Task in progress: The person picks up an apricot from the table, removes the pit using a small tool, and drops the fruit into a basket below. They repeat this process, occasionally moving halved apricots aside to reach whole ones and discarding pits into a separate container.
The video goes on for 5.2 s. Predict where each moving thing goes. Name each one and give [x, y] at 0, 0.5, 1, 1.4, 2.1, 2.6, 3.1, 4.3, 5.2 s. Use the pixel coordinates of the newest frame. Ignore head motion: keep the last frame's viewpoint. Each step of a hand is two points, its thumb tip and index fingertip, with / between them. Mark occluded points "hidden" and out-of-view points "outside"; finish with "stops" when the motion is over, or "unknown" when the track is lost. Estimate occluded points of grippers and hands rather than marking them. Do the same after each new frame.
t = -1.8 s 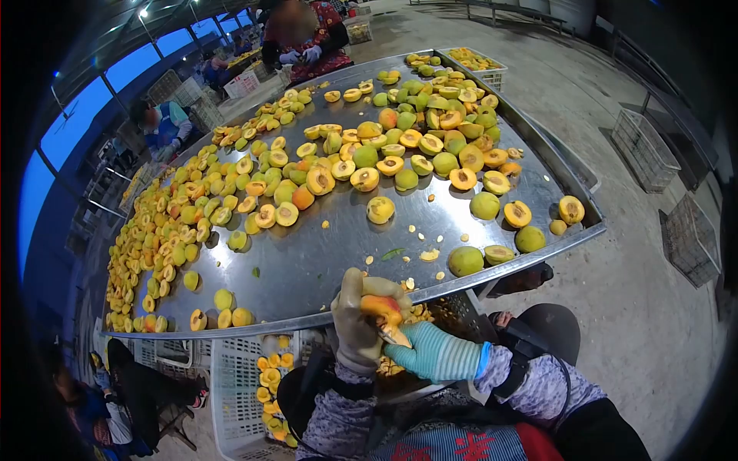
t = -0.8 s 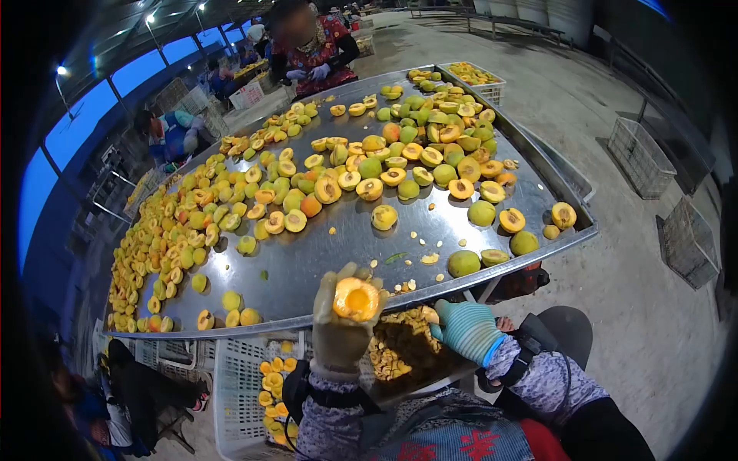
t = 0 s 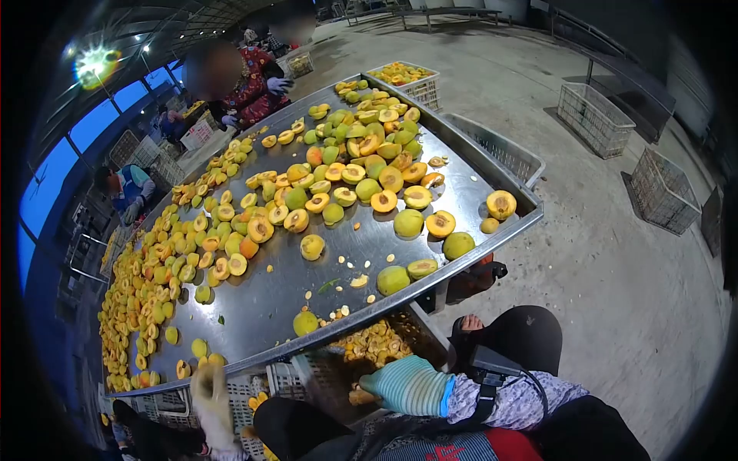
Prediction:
pitting tool with wooden handle: [362, 395] [375, 363] [342, 327] [327, 339] [335, 350] [328, 347] [329, 346] [326, 348] [325, 352]
green-skinned apricot half: [393, 280] [374, 270] [320, 321] [310, 331] [315, 335] [310, 332] [309, 332] [306, 339] [301, 342]
left hand: [230, 369]/[226, 364] [382, 272]/[385, 254] [326, 311]/[317, 287] [306, 324]/[297, 304] [290, 315]/[314, 319] [281, 310]/[316, 315] [285, 317]/[301, 302] [279, 330]/[294, 318] [281, 337]/[302, 323]
right hand: [374, 397]/[372, 387] [388, 371]/[386, 356] [339, 343]/[353, 326] [327, 353]/[338, 336] [332, 362]/[340, 352] [323, 363]/[330, 356] [324, 359]/[330, 353] [321, 360]/[340, 349] [318, 361]/[339, 352]

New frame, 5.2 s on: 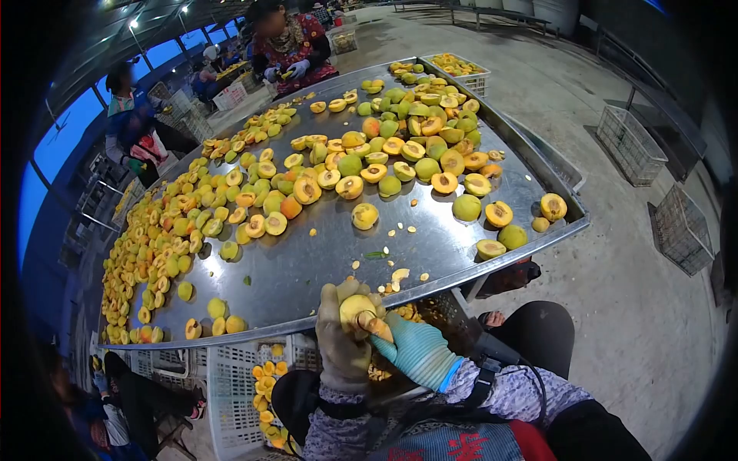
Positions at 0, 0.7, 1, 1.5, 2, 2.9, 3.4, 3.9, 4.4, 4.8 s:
pitting tool with wooden handle: [376, 326] [374, 331] [375, 330] [371, 326] [484, 316] [508, 324] [498, 287] [460, 299] [468, 245] [398, 254]
yellow-green apricot half: [467, 207] [467, 207] [467, 207] [467, 207] [493, 200] [532, 190] stops
left hand: [344, 304]/[363, 292] [333, 307]/[356, 300] [332, 296]/[362, 294] [323, 297]/[350, 285] [523, 210]/[527, 200] [531, 204]/[523, 193] [484, 165]/[475, 155] [404, 254]/[385, 232] [367, 281]/[356, 243] [385, 276]/[363, 236]
right hand: [370, 335]/[388, 328] [366, 334]/[378, 342] [366, 334]/[374, 348] [368, 340]/[374, 335] [472, 328]/[469, 309] [494, 322]/[489, 318] [474, 296]/[480, 295] [444, 311]/[447, 299] [442, 257]/[439, 271] [382, 274]/[389, 268]

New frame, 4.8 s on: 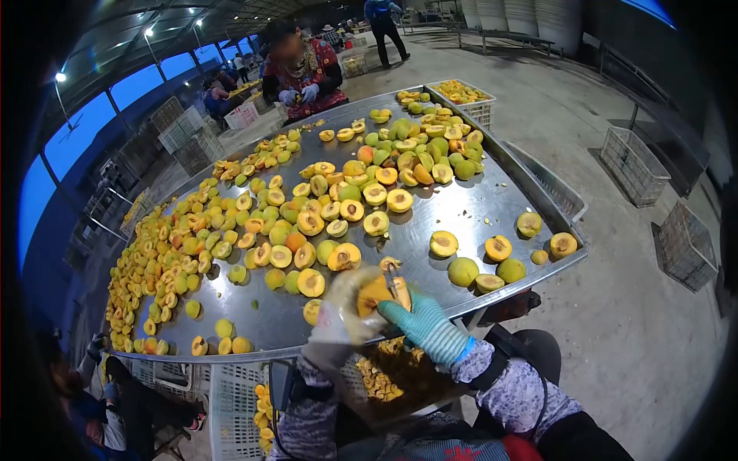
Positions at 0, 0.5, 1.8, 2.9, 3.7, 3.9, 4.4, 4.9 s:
pitting tool with wooden handle: [398, 289] [399, 289] [372, 341] [388, 348] [374, 331] [371, 334] [377, 351] [377, 354]
orange apricot half: [374, 296] [371, 301] [359, 319] hidden hidden hidden hidden hidden
orange apricot half: hidden hidden hidden [360, 320] [355, 319] [355, 324] [361, 332] [367, 335]
left hand: [385, 310]/[366, 271] [368, 300]/[355, 267] [317, 298]/[358, 301] [353, 305]/[332, 298] [339, 300]/[351, 296] [333, 304]/[346, 296] [337, 309]/[363, 314] [339, 298]/[368, 323]
right hand: [382, 308]/[390, 301] [384, 302]/[378, 308] [362, 350]/[370, 340] [391, 360]/[404, 349] [371, 340]/[386, 333] [368, 344]/[382, 336] [369, 360]/[373, 351] [373, 358]/[383, 385]

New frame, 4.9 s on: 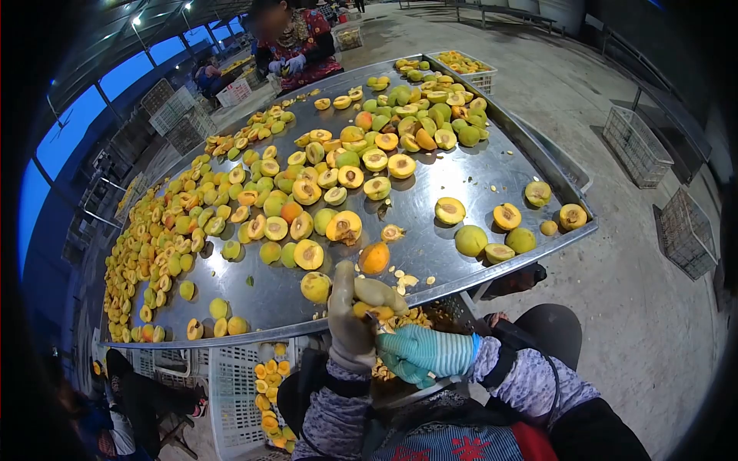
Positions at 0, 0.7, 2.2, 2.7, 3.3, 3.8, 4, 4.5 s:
pitting tool with wooden handle: [383, 331] hidden [435, 283] [399, 287] [387, 292] [382, 302] [388, 298] [396, 300]
large apricot half with brown marks: [344, 227] [344, 227] [364, 233] [370, 275] [367, 282] [365, 287] [372, 284] [373, 289]
left hand: [340, 269]/[373, 296] [237, 325]/[236, 323] [376, 230]/[364, 221] [385, 278]/[359, 247] [379, 281]/[350, 250] [347, 273]/[346, 258] [381, 271]/[355, 250] [340, 259]/[359, 251]
right hand: [378, 336]/[390, 365] [413, 334]/[427, 325] [432, 295]/[446, 289] [393, 303]/[407, 282] [382, 304]/[402, 290] [380, 313]/[396, 307] [382, 311]/[398, 305] [390, 313]/[400, 308]

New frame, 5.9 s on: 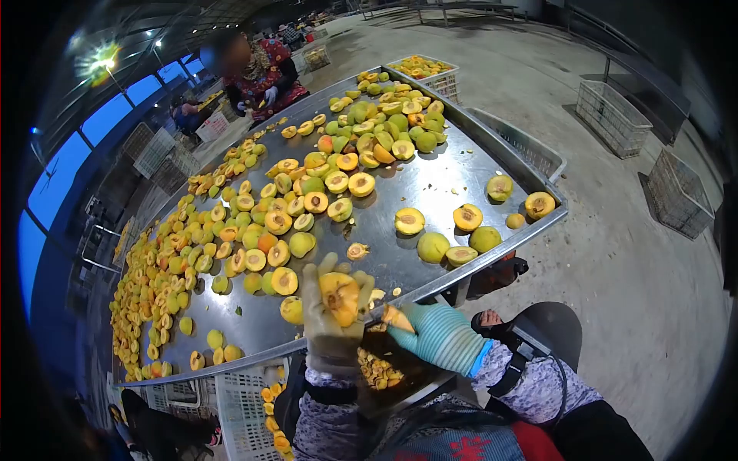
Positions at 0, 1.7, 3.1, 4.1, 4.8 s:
pitting tool with wooden handle: [394, 318] [337, 323] [349, 349] hidden [364, 349]
large deep-orange apricot half: hidden [307, 315] [338, 327] [293, 327] hidden
left hand: [308, 275]/[329, 260] [276, 302]/[297, 285] [316, 312]/[330, 307] [259, 313]/[287, 297] [243, 315]/[239, 309]
right hand: [390, 334]/[402, 322] [333, 335]/[352, 326] [340, 362]/[344, 363] [395, 351]/[401, 340] [364, 360]/[378, 345]

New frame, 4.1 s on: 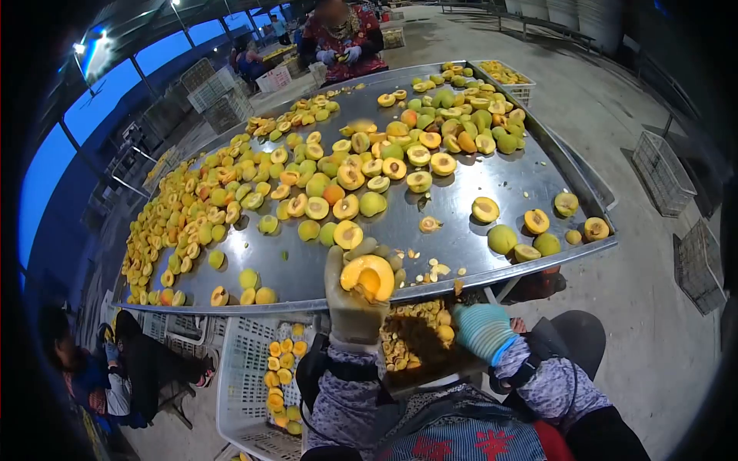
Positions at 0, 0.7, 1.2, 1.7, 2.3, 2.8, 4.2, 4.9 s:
pitting tool with wooden handle: hidden [427, 319] [434, 274] [410, 282] [409, 299] [408, 305] [425, 313] [423, 281]
yellow apricot half: [348, 234] [348, 234] [389, 244] [391, 267] [400, 272] [400, 277] hidden hidden
yellow blemished apricot half: [354, 262] [354, 262] [354, 262] [354, 262] [354, 262] [354, 262] [354, 262] [400, 270]
left hand: [334, 256]/[371, 246] [301, 257]/[294, 251] [389, 220]/[383, 217] [394, 255]/[392, 245] [366, 244]/[391, 254] [368, 244]/[391, 264] [334, 267]/[308, 250] [382, 250]/[397, 243]
right hand: [448, 328]/[455, 319] [426, 329]/[440, 318] [427, 286]/[435, 280] [409, 293]/[422, 288] [401, 309]/[412, 303] [399, 317]/[407, 318] [432, 326]/[444, 314] [418, 290]/[431, 286]

